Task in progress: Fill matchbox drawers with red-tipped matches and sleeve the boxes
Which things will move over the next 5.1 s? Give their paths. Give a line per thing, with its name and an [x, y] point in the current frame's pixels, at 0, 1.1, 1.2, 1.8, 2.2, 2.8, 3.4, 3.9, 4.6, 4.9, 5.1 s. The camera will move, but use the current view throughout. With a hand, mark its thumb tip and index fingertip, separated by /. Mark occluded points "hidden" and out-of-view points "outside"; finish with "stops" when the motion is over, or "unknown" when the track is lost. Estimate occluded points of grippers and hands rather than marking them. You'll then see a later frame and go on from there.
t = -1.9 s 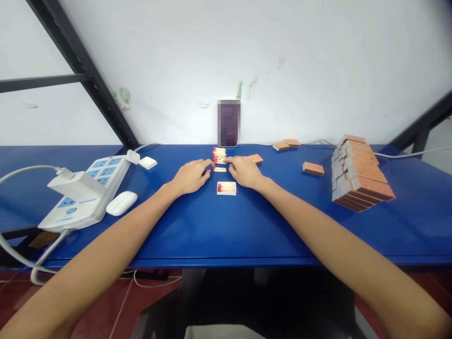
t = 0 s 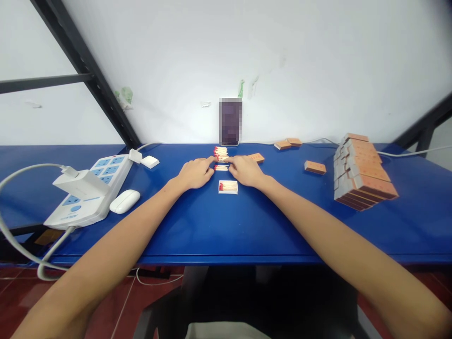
small bunch of red-tipped matches: [221, 169] [221, 169] [222, 168] [223, 171] [222, 171] [222, 170] [226, 179] [227, 183] hidden hidden hidden
left hand: [211, 168]/[217, 161] [214, 169]/[217, 165] [218, 170]/[217, 166] [220, 171]/[218, 172] [222, 172]/[217, 172] [222, 172]/[216, 175] [228, 184]/[223, 183] [225, 189]/[227, 181] [226, 188]/[226, 183] [228, 188]/[227, 181] [228, 187]/[230, 182]
right hand: [231, 166]/[223, 161] [227, 165]/[224, 167] [225, 166]/[223, 167] [224, 171]/[223, 173] [225, 171]/[223, 173] [225, 170]/[228, 175] [229, 188]/[236, 192] [229, 185]/[235, 189] [228, 182]/[232, 183] [229, 179]/[232, 182] [234, 163]/[231, 166]

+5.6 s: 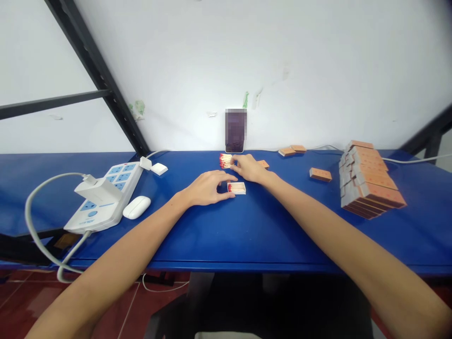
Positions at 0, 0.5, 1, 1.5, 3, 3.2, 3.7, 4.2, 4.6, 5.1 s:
left hand: [235, 195]/[238, 182] [220, 178]/[222, 169] [221, 178]/[223, 169] [222, 177]/[223, 168] [222, 177]/[222, 167] [222, 177]/[222, 167] [223, 178]/[223, 169] [224, 179]/[225, 172] [228, 178]/[227, 174] [229, 176]/[228, 175]
right hand: [232, 167]/[231, 167] [234, 168]/[232, 170] [235, 170]/[234, 173] [237, 164]/[234, 166] [234, 166]/[227, 167] [235, 166]/[227, 166] [233, 167]/[226, 165] [233, 174]/[229, 170] [233, 174]/[229, 176] [234, 168]/[232, 171]

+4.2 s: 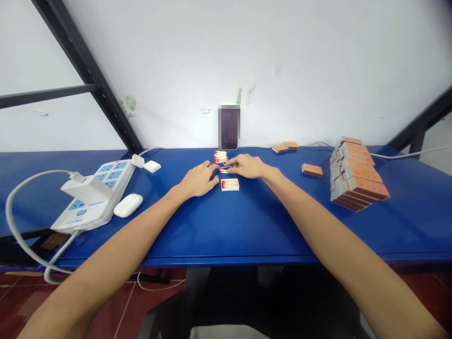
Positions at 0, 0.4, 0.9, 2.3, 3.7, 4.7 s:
white matchbox drawer with matches: [230, 185] [230, 185] [230, 185] [230, 185] [230, 181] [222, 173]
orange matchbox sleeve: [255, 161] [255, 161] [255, 161] [255, 161] [253, 161] [242, 173]
left hand: [217, 176]/[219, 169] [221, 175]/[221, 171] [223, 173]/[222, 172] [216, 175]/[217, 175] [226, 187]/[226, 178] [223, 178]/[219, 169]
right hand: [227, 171]/[224, 167] [227, 171]/[223, 173] [228, 165]/[227, 168] [227, 173]/[228, 177] [249, 163]/[246, 154] [240, 179]/[242, 182]

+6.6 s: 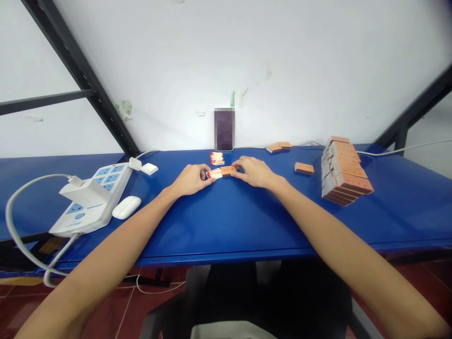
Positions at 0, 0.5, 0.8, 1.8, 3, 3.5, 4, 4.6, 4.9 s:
orange matchbox sleeve: [228, 170] [230, 175] [230, 176] [224, 175] [239, 154] [313, 158] [309, 165] stops
empty white matchbox drawer: [150, 169] [150, 169] [150, 169] [150, 169] [150, 169] [150, 166] [179, 169] [202, 173] [200, 174]
orange matchbox sleeve: [274, 148] [274, 148] [274, 148] [274, 148] [274, 148] [274, 148] [274, 148] [269, 148] [263, 153]
left hand: [216, 180]/[212, 176] [217, 183]/[217, 173] [217, 182]/[218, 174] [218, 176]/[221, 164] [205, 160]/[206, 155] [184, 168]/[177, 163] [205, 171]/[205, 173] [203, 165]/[204, 164] [170, 157]/[161, 152]
right hand: [231, 174]/[231, 169] [231, 181]/[229, 171] [233, 182]/[231, 175] [226, 180]/[224, 172] [242, 161]/[240, 152] [293, 144]/[309, 152] [292, 148]/[302, 149] [265, 145]/[272, 144] [258, 150]/[266, 152]

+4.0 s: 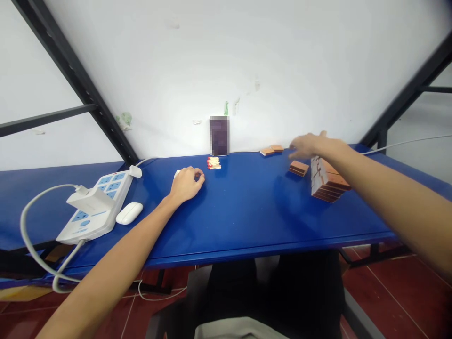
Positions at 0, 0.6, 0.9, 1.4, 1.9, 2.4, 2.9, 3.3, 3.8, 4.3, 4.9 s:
empty white matchbox drawer: [177, 174] [199, 177] [198, 178] [198, 178] [200, 178] [212, 192] [223, 199] stops
empty white matchbox drawer: [136, 171] [136, 171] [134, 171] [149, 172] [161, 172] stops
pile of red-tipped matches: [214, 163] [214, 163] [214, 163] [214, 163] [211, 163] [219, 174] stops
orange matchbox sleeve: [267, 152] [262, 151] [256, 156] [253, 159] stops
left hand: [202, 175]/[203, 178] [201, 170]/[201, 169] [168, 164]/[160, 159] [179, 167]/[174, 167] [197, 174]/[202, 168] [213, 195]/[217, 187] [229, 195]/[219, 203] [213, 174]/[206, 183] [216, 179]/[201, 188] [220, 190]/[213, 193] [214, 185]/[212, 187]
right hand: [283, 151]/[292, 152] [258, 149]/[265, 147] [251, 154]/[259, 155] [217, 164]/[219, 159] [208, 167]/[208, 159] [219, 178]/[213, 169] [229, 182]/[225, 180] [229, 182]/[227, 183] stops

